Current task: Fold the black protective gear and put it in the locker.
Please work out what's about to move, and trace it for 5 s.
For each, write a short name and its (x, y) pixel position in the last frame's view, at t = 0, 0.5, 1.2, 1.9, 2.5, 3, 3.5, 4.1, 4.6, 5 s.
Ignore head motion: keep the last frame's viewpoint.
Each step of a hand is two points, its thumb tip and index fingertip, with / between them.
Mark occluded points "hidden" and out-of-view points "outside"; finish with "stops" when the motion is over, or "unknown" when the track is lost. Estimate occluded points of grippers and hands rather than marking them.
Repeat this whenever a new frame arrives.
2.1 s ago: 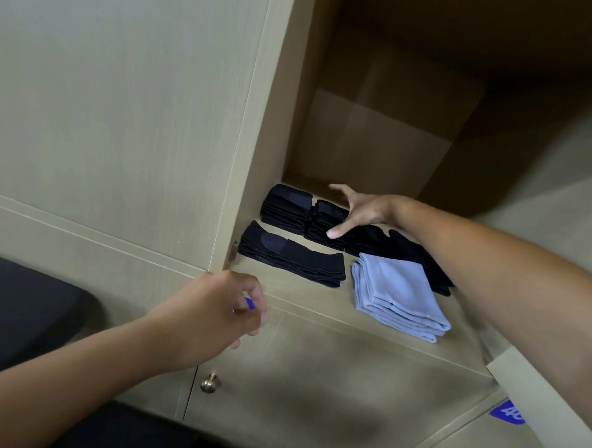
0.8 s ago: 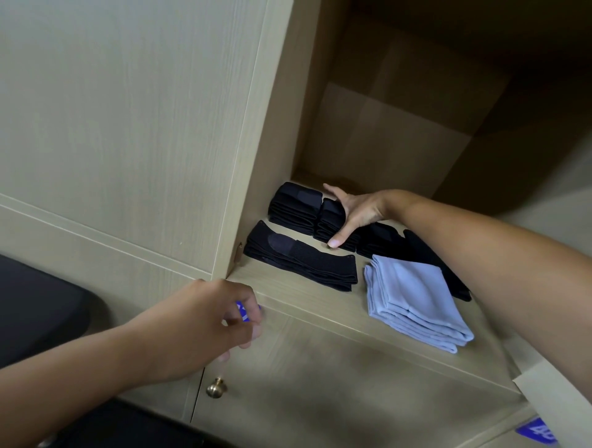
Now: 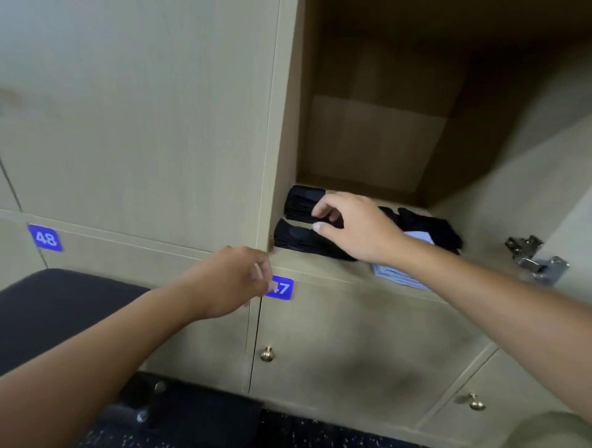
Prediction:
black wrist wrap with velcro strap: hidden hidden hidden hidden outside outside (43, 360) (32, 374) (36, 367) (90, 323)
left hand: (272, 281)/(267, 285) (241, 262)/(233, 268) (90, 276)/(80, 280) outside outside outside outside outside outside outside
right hand: (314, 224)/(315, 217) (288, 258)/(291, 254) (178, 295)/(176, 273) outside outside outside (57, 319)/(62, 323) (47, 330)/(51, 332) (53, 325)/(57, 326) (110, 284)/(115, 286)

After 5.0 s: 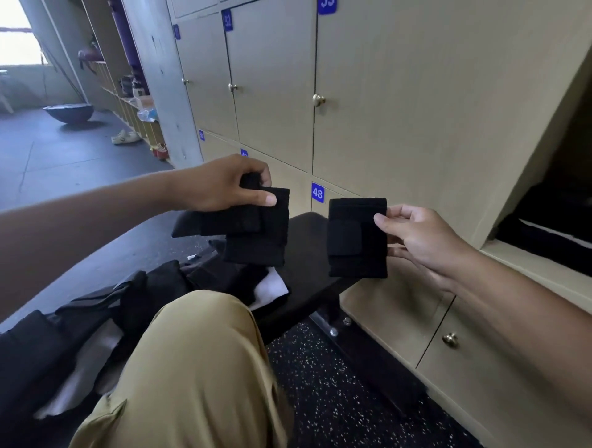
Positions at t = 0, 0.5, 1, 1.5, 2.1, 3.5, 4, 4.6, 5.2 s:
black wrist wrap with velcro strap: (357, 237) (484, 233) (573, 259) outside outside outside outside stops
black wrist wrap with velcro strap: (259, 236) (365, 251) (437, 287) (462, 292) (487, 290) (482, 304) (481, 307) (500, 290) (519, 278)
black wrist wrap with velcro strap: (213, 223) (337, 235) (409, 262) (447, 266) (468, 266) (472, 290) (472, 293) (462, 275) (468, 264)
left hand: (278, 196)/(263, 194) (400, 199)/(375, 209) (515, 242)/(474, 255) (525, 231)/(546, 232) (550, 224)/(522, 240) (568, 267)/(537, 268) (566, 267)/(533, 271) (545, 224)/(515, 247) (529, 205)/(512, 234)
right hand: (375, 217)/(372, 221) (485, 209)/(474, 210) (525, 228)/(515, 230) (590, 238)/(584, 232) outside outside outside outside (535, 246)/(534, 268)

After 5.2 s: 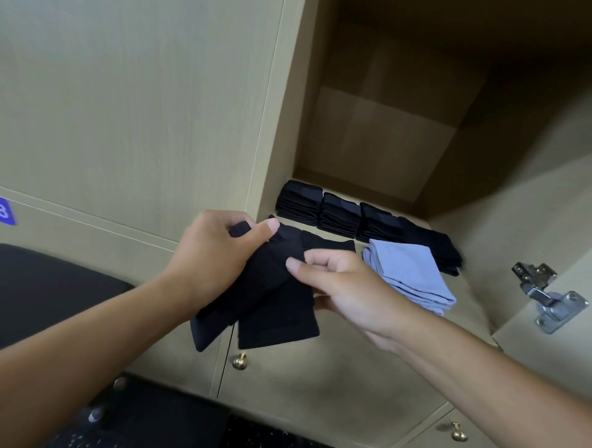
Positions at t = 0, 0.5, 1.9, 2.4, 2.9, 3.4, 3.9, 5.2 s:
black wrist wrap with velcro strap: (279, 305) (312, 242) (305, 257) (297, 232) (304, 229) (329, 194) (308, 183) (303, 188)
black wrist wrap with velcro strap: (227, 303) (221, 292) (221, 301) (242, 303) (250, 312) (230, 305) (227, 304) (242, 294)
left hand: (276, 215)/(266, 251) (262, 214)/(256, 253) (289, 241)/(274, 251) (282, 235)/(279, 243) (292, 242)/(280, 260) (267, 239)/(252, 253) (264, 241)/(251, 253) (268, 217)/(262, 255)
right hand: (288, 263)/(290, 286) (347, 213)/(335, 241) (329, 239)/(341, 196) (312, 246)/(338, 217) (316, 233)/(318, 219) (338, 195)/(334, 182) (321, 183)/(316, 169) (303, 228)/(294, 228)

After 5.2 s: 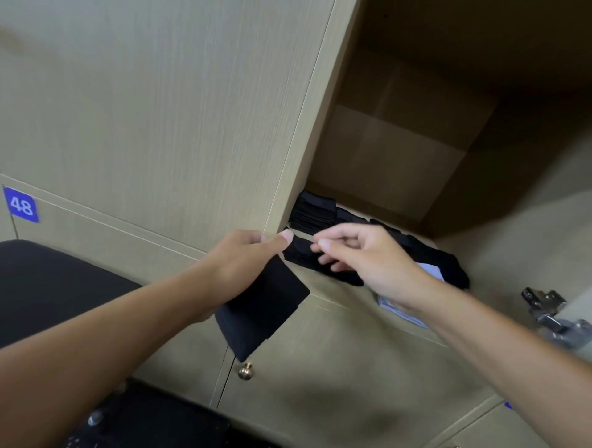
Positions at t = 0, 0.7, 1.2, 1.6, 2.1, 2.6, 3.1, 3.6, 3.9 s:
black wrist wrap with velcro strap: (262, 305) (294, 300) (308, 288) (312, 285) (352, 256) (376, 210) (356, 213) stops
left hand: (290, 231)/(281, 266) (295, 240)/(309, 262) (298, 276)/(287, 276) (304, 274)/(289, 271) (304, 277)/(296, 282) (302, 284)/(295, 289) (296, 287)/(290, 292) (294, 289)/(287, 294) (290, 289)/(282, 293)
right hand: (322, 243)/(313, 242) (323, 287)/(325, 272) (332, 273)/(341, 251) (336, 280)/(337, 280) (374, 249)/(362, 243) (390, 214)/(386, 201) (371, 215)/(366, 206) (363, 216)/(368, 212) (363, 217)/(365, 212)

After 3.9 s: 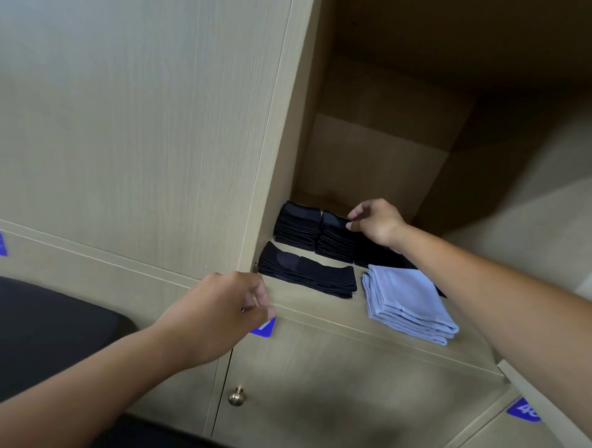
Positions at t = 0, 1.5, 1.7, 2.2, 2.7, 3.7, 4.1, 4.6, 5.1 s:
black wrist wrap with velcro strap: hidden hidden hidden hidden outside outside (140, 348) (280, 308) (351, 278)
black padded protective sleeve: hidden hidden outside outside outside outside (133, 239) (216, 264) (266, 294)
left hand: (272, 308)/(264, 313) (32, 351)/(10, 353) outside outside outside outside (129, 287)/(141, 283) (222, 256)/(235, 274) (259, 266)/(268, 282)
right hand: (348, 225)/(350, 220) (187, 356)/(185, 347) (130, 379)/(127, 373) (48, 417)/(41, 410) (56, 414)/(51, 404) (50, 387)/(48, 354) (177, 321)/(186, 298) (295, 290)/(295, 272) (363, 267)/(374, 258)

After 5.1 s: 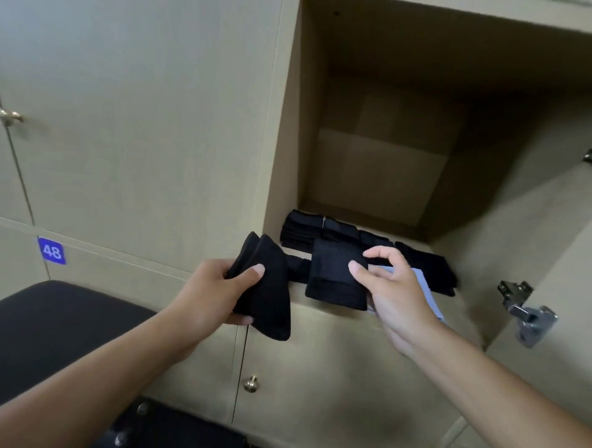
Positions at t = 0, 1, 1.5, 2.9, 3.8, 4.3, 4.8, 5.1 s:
black wrist wrap with velcro strap: (339, 273) (384, 235) stops
black padded protective sleeve: (265, 286) (282, 289) (279, 289) (304, 307) (319, 299) (326, 280) (341, 280) (384, 263)
left hand: (260, 264)/(268, 277) (279, 269)/(284, 277) (277, 267)/(285, 274) (310, 284)/(294, 322) (321, 280)/(332, 296) (296, 270)/(316, 273) (310, 276)/(320, 278) (327, 294)/(331, 296)
right hand: (349, 263)/(359, 256) (401, 237)/(388, 229) (398, 243)/(388, 240) (310, 290)/(312, 291) (344, 260)/(318, 282) (360, 281)/(356, 269) (361, 285)/(359, 264) (402, 263)/(398, 240)

